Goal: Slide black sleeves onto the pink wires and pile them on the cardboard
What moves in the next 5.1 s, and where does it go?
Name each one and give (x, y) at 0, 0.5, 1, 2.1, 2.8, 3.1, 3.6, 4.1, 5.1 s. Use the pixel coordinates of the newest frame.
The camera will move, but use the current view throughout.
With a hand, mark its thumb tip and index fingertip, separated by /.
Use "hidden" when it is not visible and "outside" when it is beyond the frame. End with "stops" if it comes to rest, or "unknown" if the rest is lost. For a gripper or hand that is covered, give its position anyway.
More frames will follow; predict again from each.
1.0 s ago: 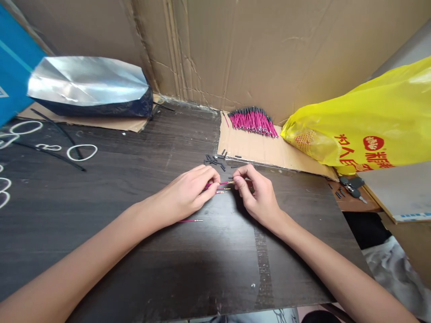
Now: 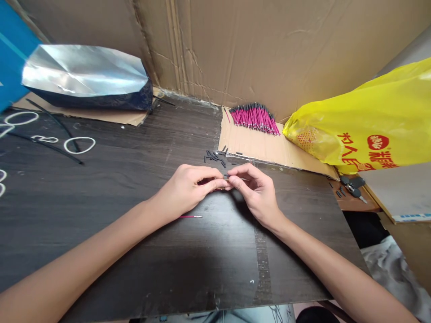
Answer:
bunch of pink wires: (213, 180) (220, 177) (207, 175) (203, 178) (198, 171) (197, 171) (197, 170) (197, 172) (200, 174)
left hand: (227, 182)/(227, 188) (225, 180)/(222, 191) (222, 177)/(220, 186) (222, 178)/(223, 183) (215, 170)/(216, 177) (214, 170)/(217, 178) (215, 170)/(214, 180) (215, 171)/(215, 179) (217, 175)/(218, 179)
right hand: (231, 178)/(229, 176) (231, 179)/(229, 176) (236, 176)/(231, 174) (231, 182)/(231, 169) (225, 163)/(223, 166) (227, 164)/(225, 168) (228, 167)/(224, 169) (227, 168)/(222, 171) (225, 172)/(225, 166)

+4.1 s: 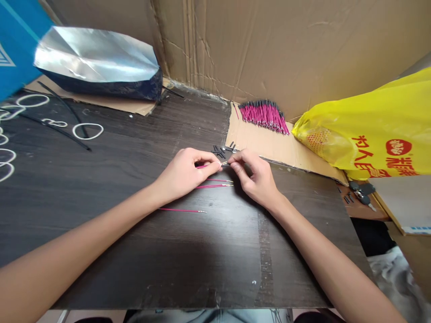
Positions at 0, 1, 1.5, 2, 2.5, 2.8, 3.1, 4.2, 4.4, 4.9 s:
bunch of pink wires: (204, 166) (207, 168) (207, 170) (208, 175) (208, 170) (216, 170) (218, 173) (224, 169) (223, 161) (227, 156)
left hand: (223, 166)/(222, 174) (224, 170)/(224, 175) (223, 173)/(222, 178) (223, 177)/(223, 182) (227, 172)/(227, 176) (228, 171)/(225, 177) (227, 174)/(223, 179) (228, 172)/(224, 181) (228, 167)/(225, 172) (227, 161)/(231, 161)
right hand: (235, 164)/(230, 167) (234, 167)/(233, 162) (230, 173)/(234, 168) (226, 182)/(229, 172) (233, 167)/(229, 167) (235, 164)/(228, 168) (233, 167)/(229, 170) (227, 166)/(231, 169) (224, 174)/(225, 165) (226, 162)/(226, 168)

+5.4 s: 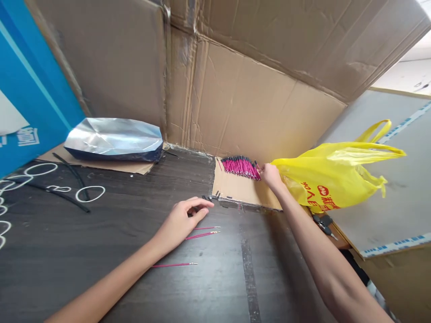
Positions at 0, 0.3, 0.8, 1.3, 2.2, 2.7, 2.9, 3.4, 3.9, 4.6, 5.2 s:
bunch of pink wires: (201, 235) (201, 235) (208, 233) (212, 231) (214, 235) (215, 235) (216, 230) (207, 223) stops
short black sleeve: hidden hidden hidden hidden hidden (225, 232) (225, 227) (226, 221) stops
left hand: (210, 210)/(214, 209) (206, 209)/(210, 211) (207, 237)/(210, 228) (210, 229)/(205, 232) (213, 235)/(208, 238) (211, 235)/(204, 241) (212, 232)/(206, 238) (215, 222)/(214, 226) (220, 225)/(216, 230) (217, 225)/(212, 233) (218, 224)/(216, 230)
right hand: (260, 172)/(261, 173) (258, 171)/(258, 172) (231, 208)/(231, 204) (234, 199)/(233, 201) (228, 221)/(228, 223) (228, 232)/(228, 233) (229, 229)/(225, 227) (228, 224)/(226, 222) stops

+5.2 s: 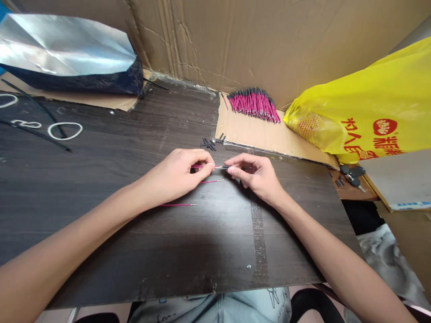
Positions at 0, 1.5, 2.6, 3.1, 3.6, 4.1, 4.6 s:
bunch of pink wires: (201, 167) (203, 166) (208, 176) (211, 174) (192, 152) (195, 160) (186, 150)
single pink wire: (207, 182) (207, 182) hidden hidden (199, 184) (211, 163) (211, 162)
left hand: (215, 168)/(214, 175) (219, 167)/(212, 178) (223, 178)/(219, 186) (224, 177)/(219, 186) (209, 156)/(206, 165) (211, 158)/(211, 169) (201, 148)/(199, 162)
right hand: (227, 171)/(225, 168) (226, 168)/(223, 166) (231, 173)/(226, 170) (231, 173)/(225, 169) (219, 182)/(220, 184) (224, 159)/(222, 162) (223, 139)/(221, 142)

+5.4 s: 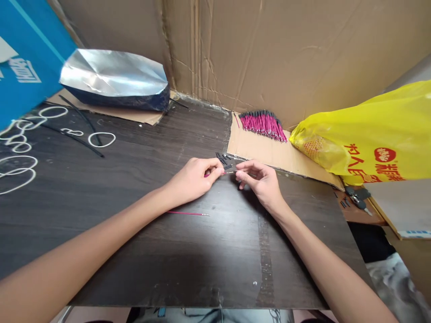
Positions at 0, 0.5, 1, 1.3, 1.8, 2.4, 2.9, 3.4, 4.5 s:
bunch of pink wires: (211, 170) (211, 173) (215, 176) (217, 177) (221, 176) (221, 175) (221, 176) (213, 166) (224, 176)
single pink wire: (188, 214) (188, 214) (188, 214) (188, 214) (188, 214) (188, 214) (188, 214) (188, 214) (230, 178)
left hand: (225, 171)/(220, 180) (226, 172)/(222, 181) (228, 176)/(223, 185) (230, 179)/(224, 186) (229, 177)/(223, 187) (230, 177)/(223, 185) (231, 178)/(224, 187) (228, 166)/(220, 174) (234, 178)/(229, 185)
right hand: (235, 175)/(237, 171) (233, 177)/(236, 171) (234, 180)/(239, 171) (234, 180)/(240, 169) (234, 180)/(243, 167) (232, 179)/(237, 176) (235, 177)/(234, 172) (215, 212)/(211, 213) (245, 178)/(238, 178)

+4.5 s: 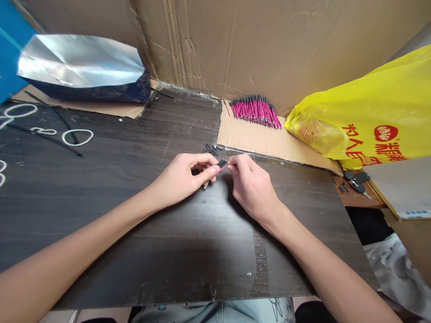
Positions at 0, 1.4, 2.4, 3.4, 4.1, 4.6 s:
bunch of pink wires: (211, 169) (205, 166) (210, 167) (211, 168) (209, 167) (281, 111)
left hand: (222, 170)/(217, 178) (215, 167)/(210, 177) (220, 169)/(207, 183) (222, 170)/(205, 184) (217, 157)/(217, 166) (212, 152)/(228, 154)
right hand: (234, 169)/(227, 170) (224, 174)/(226, 166) (222, 172)/(213, 159) (223, 169)/(218, 164) (210, 171)/(205, 174) (279, 112)/(275, 119)

